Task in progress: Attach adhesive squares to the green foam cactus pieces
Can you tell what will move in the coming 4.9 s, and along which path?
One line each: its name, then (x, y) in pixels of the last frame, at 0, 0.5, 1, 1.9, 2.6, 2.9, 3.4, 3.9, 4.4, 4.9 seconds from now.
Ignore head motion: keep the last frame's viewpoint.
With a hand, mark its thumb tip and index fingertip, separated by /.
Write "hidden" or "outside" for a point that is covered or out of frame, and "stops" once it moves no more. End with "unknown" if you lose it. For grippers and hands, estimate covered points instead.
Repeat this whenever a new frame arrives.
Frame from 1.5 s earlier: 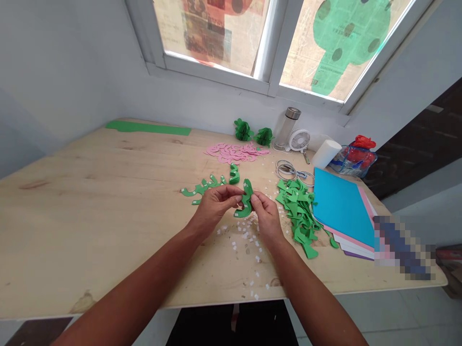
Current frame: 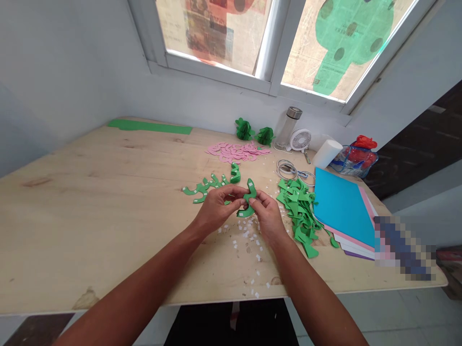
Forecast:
layered green foam cactus piece: (248, 198) (249, 198) (250, 199) (249, 198) (249, 205) (249, 206) (251, 208) stops
left hand: (247, 202)/(250, 196) (247, 202)/(251, 197) (247, 202)/(251, 200) (248, 198)/(249, 201) (250, 203)/(248, 205) (251, 204)/(248, 206) (251, 206)/(250, 208) (252, 205)/(249, 207) (253, 207)/(251, 210) (252, 208)/(250, 211)

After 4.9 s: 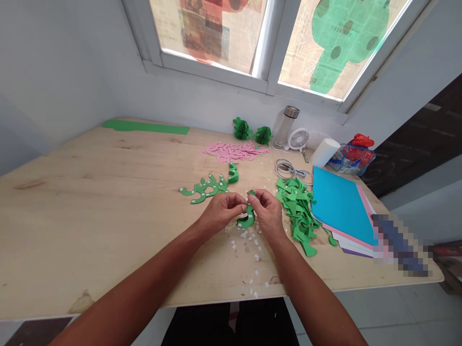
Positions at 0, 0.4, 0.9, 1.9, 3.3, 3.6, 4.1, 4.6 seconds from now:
layered green foam cactus piece: (249, 210) (248, 209) (249, 209) (250, 209) (245, 202) stops
left hand: (250, 208)/(248, 211) (248, 205)/(247, 209) (249, 205)/(248, 208) (249, 206)/(248, 211) (242, 200)/(244, 203) stops
right hand: (248, 197)/(247, 198) (247, 199)/(246, 194) (247, 200)/(246, 197) (248, 199)/(247, 195) (246, 198)/(248, 190) (246, 199)/(247, 189) (254, 195)/(246, 189) (258, 192)/(249, 188)

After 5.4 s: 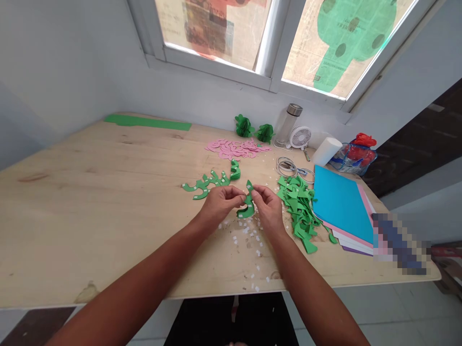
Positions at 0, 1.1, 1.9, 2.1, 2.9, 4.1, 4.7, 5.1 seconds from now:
layered green foam cactus piece: (248, 201) (243, 194) (243, 188) (243, 188) (241, 182) stops
left hand: (248, 199)/(247, 201) (242, 195)/(240, 196) (242, 190)/(238, 190) (242, 189)/(238, 190) (242, 186)/(237, 187) (240, 184)/(236, 183) (240, 184)/(235, 182) (241, 186)/(238, 185)
right hand: (252, 192)/(249, 190) (251, 200)/(247, 196) (249, 202)/(251, 189) (250, 201)/(249, 190) (250, 202)/(238, 193) (243, 204)/(236, 193) (240, 204)/(236, 193) (250, 199)/(248, 196)

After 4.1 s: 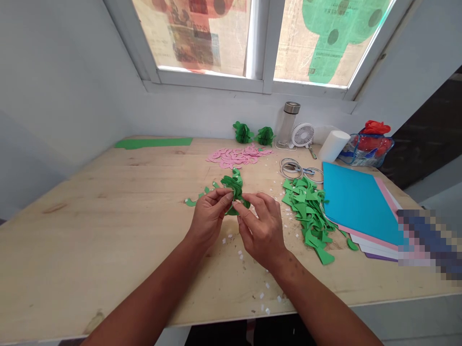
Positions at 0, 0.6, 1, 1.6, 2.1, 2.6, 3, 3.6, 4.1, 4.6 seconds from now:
layered green foam cactus piece: (236, 194) (236, 195) (237, 196) (240, 195) (241, 199) (243, 199) (244, 199) (245, 200) (243, 200) (241, 198)
left hand: (236, 195)/(233, 194) (236, 195)/(232, 193) (237, 198)/(235, 196) (240, 201)/(238, 199) (242, 203)/(239, 203) (243, 205)/(239, 204) (245, 205)/(240, 206) (246, 205)/(241, 206) (244, 204)/(240, 204) (241, 202)/(238, 201)
right hand: (242, 217)/(233, 205) (239, 217)/(234, 205) (249, 209)/(247, 206) (249, 208)/(250, 209) (248, 210)/(251, 214) (253, 212)/(252, 214) (252, 212)/(253, 216) (256, 214)/(253, 216) (251, 208)/(253, 216) (253, 209)/(251, 214)

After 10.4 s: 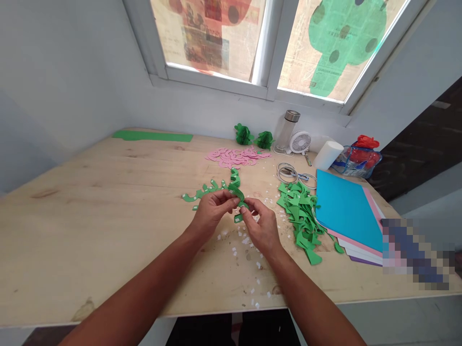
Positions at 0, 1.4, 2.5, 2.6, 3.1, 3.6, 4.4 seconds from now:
layered green foam cactus piece: (240, 200) (240, 209) (240, 209) (241, 209) (245, 207) (245, 208) (244, 211)
left hand: (242, 200)/(240, 203) (245, 206)/(240, 207) (242, 207)/(242, 209) (242, 208)/(243, 209) (245, 211)/(247, 213) stops

